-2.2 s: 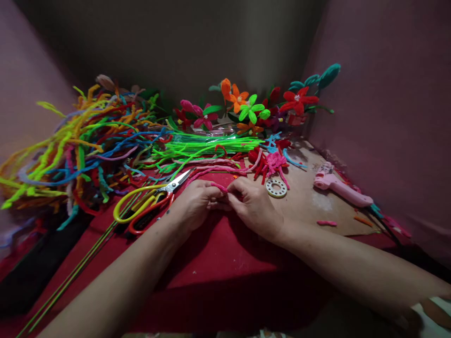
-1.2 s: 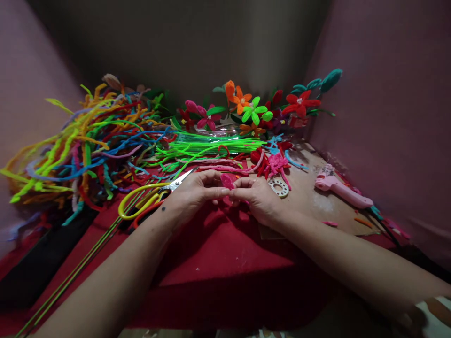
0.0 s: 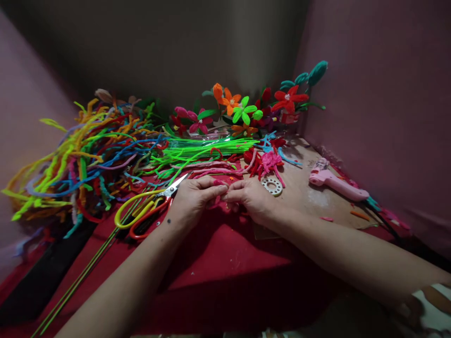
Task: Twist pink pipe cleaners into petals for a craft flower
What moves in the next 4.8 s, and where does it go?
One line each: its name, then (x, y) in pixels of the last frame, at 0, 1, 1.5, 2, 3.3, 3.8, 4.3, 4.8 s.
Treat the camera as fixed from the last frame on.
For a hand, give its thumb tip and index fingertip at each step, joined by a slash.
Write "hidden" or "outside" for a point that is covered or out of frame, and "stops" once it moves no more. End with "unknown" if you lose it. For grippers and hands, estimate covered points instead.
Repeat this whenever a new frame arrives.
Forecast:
pink pipe cleaner petal: (223, 194) (218, 203) (220, 191) (224, 192) (231, 181) (230, 185) stops
left hand: (228, 188)/(226, 194) (221, 184)/(213, 189) (225, 190)/(221, 193) (225, 186)/(222, 192) (219, 183)/(217, 192) (225, 188)/(221, 191) (227, 181)/(222, 190) (225, 181)/(219, 184)
right hand: (224, 200)/(229, 205) (220, 203)/(230, 210) (222, 200)/(230, 206) (224, 197)/(231, 203) (228, 189)/(241, 189) (229, 187)/(236, 190) (229, 184)/(229, 187) (228, 179)/(232, 186)

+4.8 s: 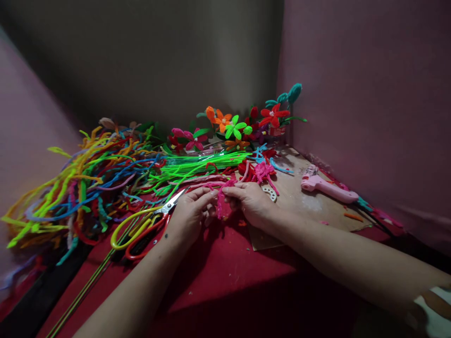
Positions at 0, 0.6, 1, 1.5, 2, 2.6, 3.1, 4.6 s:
pink pipe cleaner petal: (223, 196) (225, 189) (224, 196) (223, 194) (222, 197) (224, 197) (224, 201) (217, 186)
left hand: (219, 192)/(215, 196) (225, 196)/(217, 205) (222, 195)/(213, 200) (219, 195)/(212, 201) (221, 199)/(212, 208) (221, 201)/(215, 210) (196, 211)/(213, 204) (207, 188)/(205, 184)
right hand: (223, 190)/(227, 197) (219, 191)/(223, 196) (221, 184)/(225, 198) (234, 168)/(222, 187) (222, 185)/(220, 190) (216, 191)/(221, 197) (233, 171)/(219, 186) (214, 195)/(218, 199)

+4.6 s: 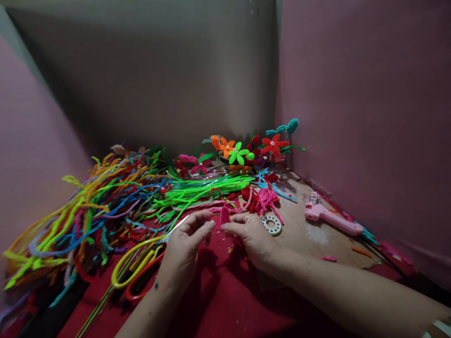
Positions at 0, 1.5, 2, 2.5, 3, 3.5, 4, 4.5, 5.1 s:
pink pipe cleaner petal: (225, 218) (217, 239) (218, 234) (226, 221) (227, 219) (231, 214) (231, 213) (233, 215) (230, 207)
left hand: (216, 222)/(212, 216) (210, 225)/(210, 222) (207, 218)/(203, 231) (224, 235)/(223, 239) (212, 217)/(215, 228) (235, 230)/(233, 244) (234, 231)/(229, 244) (232, 232)/(227, 244) (226, 228)/(225, 233)
right hand: (222, 228)/(225, 233) (222, 254)/(231, 254) (221, 247)/(228, 249) (224, 232)/(235, 238) (224, 222)/(228, 221) (224, 221)/(228, 221) (225, 220)/(233, 224) (226, 221)/(228, 222) (222, 213)/(228, 216)

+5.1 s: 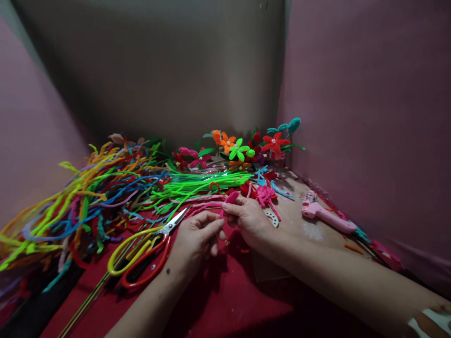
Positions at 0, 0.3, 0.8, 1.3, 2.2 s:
pink pipe cleaner petal: (230, 201) (232, 202) (234, 206) (235, 206) (230, 211)
scissors with yellow and red handles: (147, 246) (147, 246) (147, 246) (147, 246) (156, 240)
left hand: (225, 221)/(223, 226) (224, 220)/(222, 219) (229, 223)/(226, 226) (229, 222)/(223, 227) (149, 244)/(141, 235)
right hand: (221, 206)/(227, 210) (223, 207)/(228, 210) (222, 210)/(226, 215) (223, 210)/(229, 213) (224, 216)/(228, 219)

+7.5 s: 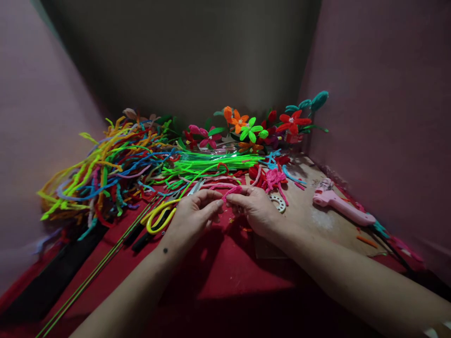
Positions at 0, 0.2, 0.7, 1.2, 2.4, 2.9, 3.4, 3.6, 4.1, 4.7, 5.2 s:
pink pipe cleaner petal: (231, 193) (231, 193) (233, 194) (234, 193) (234, 194) (241, 186) (236, 185) (237, 186) (235, 188) (236, 188) (239, 185)
left hand: (227, 202)/(226, 201) (226, 203)/(225, 204) (224, 207)/(228, 208) (226, 212)/(223, 215) (230, 214)/(226, 225) (238, 198)/(236, 208) (232, 197)/(232, 205) (234, 204)/(232, 212) (228, 193)/(230, 192) (214, 186)/(211, 200) (233, 202)/(227, 209)
right hand: (228, 200)/(227, 201) (228, 198)/(228, 200) (232, 202)/(234, 206) (233, 199)/(236, 204) (226, 201)/(231, 206) (233, 189)/(234, 194) (230, 192)/(236, 199) (230, 193)/(237, 202) (228, 196)/(230, 199) (228, 197)/(237, 202) (230, 196)/(236, 201)

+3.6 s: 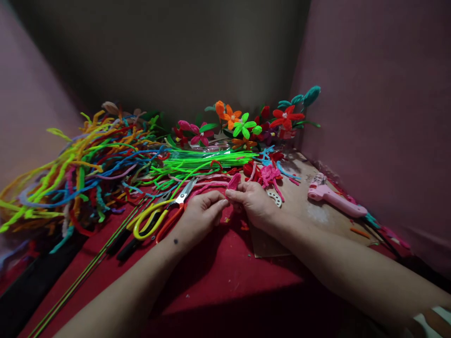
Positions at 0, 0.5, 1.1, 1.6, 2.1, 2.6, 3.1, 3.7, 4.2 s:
pink pipe cleaner petal: (233, 184) (230, 186) (231, 185) (235, 183) (251, 171) (254, 169) (247, 173) (236, 178) (227, 183)
left hand: (230, 203)/(228, 212) (223, 192)/(224, 190) (208, 184)/(205, 199) (228, 200)/(222, 209) (230, 219)/(229, 219) (245, 227)/(243, 234) unknown
right hand: (225, 192)/(232, 201) (223, 195)/(225, 198) (224, 196)/(232, 201) (225, 194)/(231, 199) (239, 174)/(247, 183) (241, 172)/(248, 180) (234, 180)/(242, 187) (228, 187)/(231, 194) (222, 195)/(233, 202)

